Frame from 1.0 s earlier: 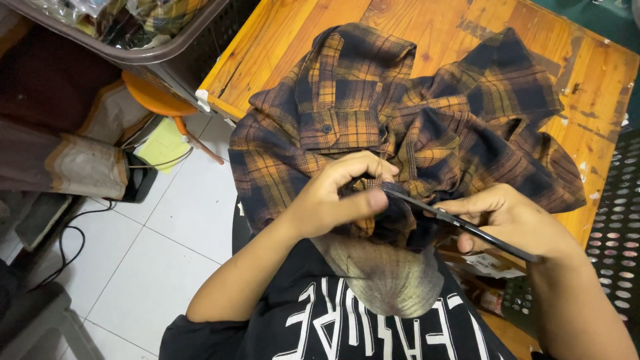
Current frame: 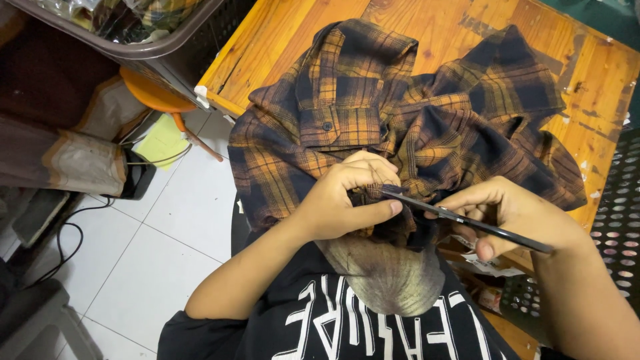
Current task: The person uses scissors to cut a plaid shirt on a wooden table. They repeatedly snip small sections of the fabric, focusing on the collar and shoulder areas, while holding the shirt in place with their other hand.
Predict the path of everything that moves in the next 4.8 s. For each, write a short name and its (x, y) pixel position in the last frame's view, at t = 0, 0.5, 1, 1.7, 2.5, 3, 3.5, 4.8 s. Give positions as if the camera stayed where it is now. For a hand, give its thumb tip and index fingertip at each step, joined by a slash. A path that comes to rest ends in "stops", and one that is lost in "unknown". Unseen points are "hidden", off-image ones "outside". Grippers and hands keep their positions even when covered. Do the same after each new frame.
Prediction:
black scissors: (462, 220) (463, 220) (465, 218) (464, 215) (462, 218) (481, 223) (433, 203) (464, 172)
orange and black plaid shirt: (396, 133) (396, 133) (396, 132) (397, 132) (397, 132) (399, 132) (415, 129) (420, 134)
left hand: (398, 207)/(399, 201) (398, 209)/(400, 201) (399, 212)/(398, 206) (398, 212)/(397, 209) (400, 216)/(397, 209) (398, 215)/(396, 204) (383, 177)/(392, 178) (386, 189)/(387, 196)
right hand: (479, 257)/(427, 220) (461, 244)/(426, 217) (483, 258)/(427, 218) (463, 243)/(418, 220) (458, 243)/(428, 227) (540, 252)/(442, 226) (400, 231)/(415, 194) (420, 192)/(433, 160)

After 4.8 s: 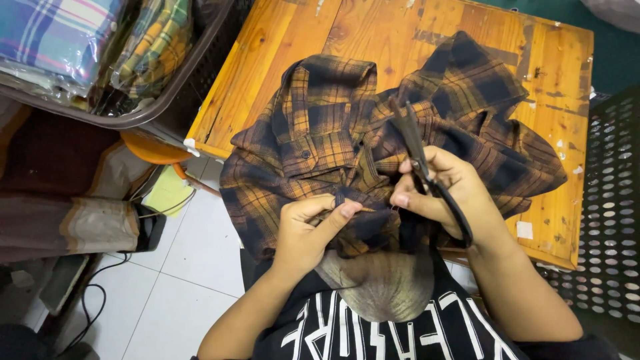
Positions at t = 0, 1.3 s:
black scissors: (428, 176) (438, 192)
left hand: (357, 205)/(360, 211) (347, 197)/(352, 203)
right hand: (393, 201)/(399, 170) (404, 213)/(414, 182)

